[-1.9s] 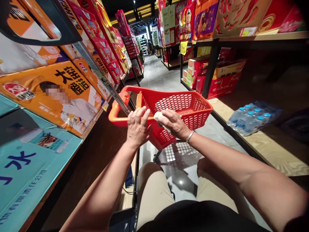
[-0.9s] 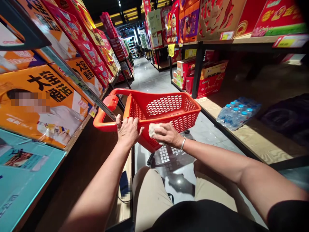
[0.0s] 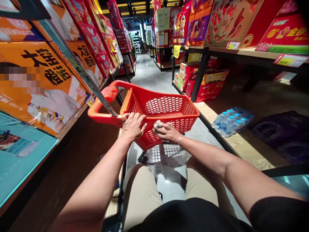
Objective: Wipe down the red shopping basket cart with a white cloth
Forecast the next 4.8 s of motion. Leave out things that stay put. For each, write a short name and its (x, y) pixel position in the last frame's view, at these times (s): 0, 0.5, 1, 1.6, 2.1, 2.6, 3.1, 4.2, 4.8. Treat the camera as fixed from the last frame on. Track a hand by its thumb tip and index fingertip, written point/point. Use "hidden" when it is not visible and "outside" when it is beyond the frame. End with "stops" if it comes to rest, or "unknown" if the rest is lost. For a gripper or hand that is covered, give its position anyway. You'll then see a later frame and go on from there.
red shopping basket cart: (152, 116) (147, 115) (147, 115) (148, 115) (149, 115) (153, 109) (146, 110) (139, 111) (138, 112)
white cloth: (158, 127) (167, 124) (176, 131) (184, 130) (188, 114) (182, 119) (171, 129) (161, 133) (158, 139)
left hand: (146, 123)/(145, 118) (139, 121)/(136, 118) (140, 120)/(136, 119) (140, 121)/(137, 118) (142, 120)/(141, 116) (153, 123)/(152, 110) (153, 122)/(153, 117) (150, 128)/(156, 129) (149, 128)/(154, 130)
right hand: (160, 137)/(157, 136) (168, 133)/(165, 133) (177, 135)/(175, 136) (187, 133)/(183, 132) (188, 117)/(183, 113) (185, 123)/(180, 115) (177, 135)/(170, 135) (162, 147)/(154, 146) (163, 151)/(156, 150)

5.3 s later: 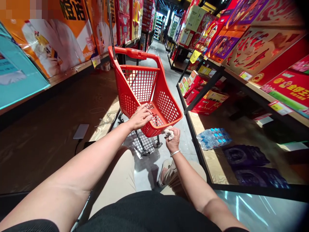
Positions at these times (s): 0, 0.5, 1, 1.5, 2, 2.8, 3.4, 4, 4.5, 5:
red shopping basket cart: (146, 97) (145, 97) (146, 98) (145, 98) (146, 97) (153, 98) (159, 102) (157, 99) (153, 97) (152, 98)
white cloth: (169, 134) (174, 126) (155, 141) (169, 133) (175, 124) (162, 125) (165, 125) (156, 134) (155, 120) (174, 97)
left hand: (152, 116)/(152, 119) (151, 118)/(150, 120) (150, 118)/(148, 120) (149, 120)/(151, 118) (157, 134)/(152, 130) (150, 128)/(151, 123) (149, 128)/(157, 119) (144, 124)/(151, 118) (147, 127)/(151, 119) (148, 130)/(151, 120)
right hand: (166, 134)/(167, 131) (170, 130)/(176, 120) (153, 141)/(151, 137) (168, 134)/(166, 130) (174, 129)/(172, 123) (165, 128)/(160, 122) (165, 127)/(162, 121) (157, 135)/(153, 133) (155, 123)/(152, 119) (172, 93)/(175, 96)

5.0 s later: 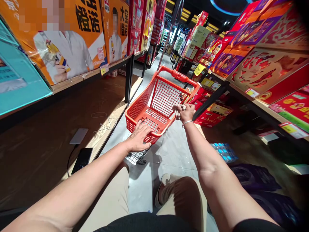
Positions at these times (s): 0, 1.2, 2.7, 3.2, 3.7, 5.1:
red shopping basket cart: (157, 110) (154, 110) (158, 111) (159, 108) (165, 106) (186, 122)
white cloth: (179, 110) (177, 104) (169, 124) (158, 118) (155, 112) (164, 126)
left hand: (150, 144)/(154, 133) (143, 145)/(148, 136) (153, 134)/(148, 135) (122, 136)/(122, 126) (115, 133)/(116, 124) (142, 132)/(148, 125)
right hand: (178, 106)/(180, 108) (176, 106)/(174, 106) (166, 129)/(170, 120) (158, 118)/(161, 119) (158, 114)/(158, 113) (160, 131)/(157, 125)

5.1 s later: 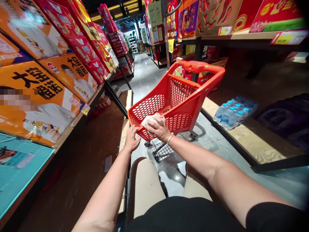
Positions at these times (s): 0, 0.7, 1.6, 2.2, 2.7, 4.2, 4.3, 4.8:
red shopping basket cart: (171, 106) (168, 107) (159, 109) (151, 111) (144, 114) (134, 114) stops
white cloth: (152, 122) (162, 129) (168, 112) (170, 105) (175, 92) (167, 89) (165, 88) (166, 81)
left hand: (138, 137)/(141, 129) (149, 129)/(147, 117) (139, 128)/(139, 120) (131, 129)/(130, 124) (128, 131)/(126, 126) (158, 120)/(154, 108) (154, 119)/(152, 108) (162, 122)/(157, 114)
right hand: (151, 128)/(146, 125) (162, 133)/(160, 132) (168, 117)/(165, 116) (171, 111)/(167, 108) (177, 100)/(172, 91) (169, 90)/(165, 88) (168, 91)/(163, 90) (168, 81)/(164, 81)

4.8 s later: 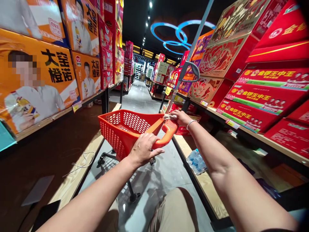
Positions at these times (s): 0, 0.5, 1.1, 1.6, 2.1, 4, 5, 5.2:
red shopping basket cart: (135, 132) (139, 131) (142, 134) (141, 135) (141, 136) (138, 136) stops
white cloth: (169, 117) (159, 126) (173, 127) (175, 128) hidden (159, 120) (199, 17) (193, 45)
left hand: (164, 150)/(159, 142) (149, 148)/(144, 143) (135, 144)/(140, 129) (131, 140)/(128, 129) (127, 137)/(125, 127) (114, 133)/(111, 128) (155, 147)/(156, 137) (152, 145)/(153, 137)
right hand: (171, 119)/(168, 117) (164, 129)/(158, 129) (179, 133)/(171, 129) (177, 132)/(176, 129) unknown

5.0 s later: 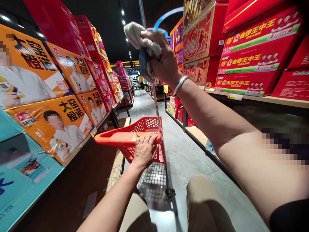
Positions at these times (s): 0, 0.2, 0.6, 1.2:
white cloth: (140, 37) (146, 57) (87, 41) (133, 130)
left hand: (158, 144)/(157, 136) (155, 143)/(154, 136) (152, 142)/(151, 136) (145, 142)/(142, 139)
right hand: (151, 55)/(140, 37) (151, 76)/(143, 67) (93, 42)/(87, 27) (139, 134)/(133, 132)

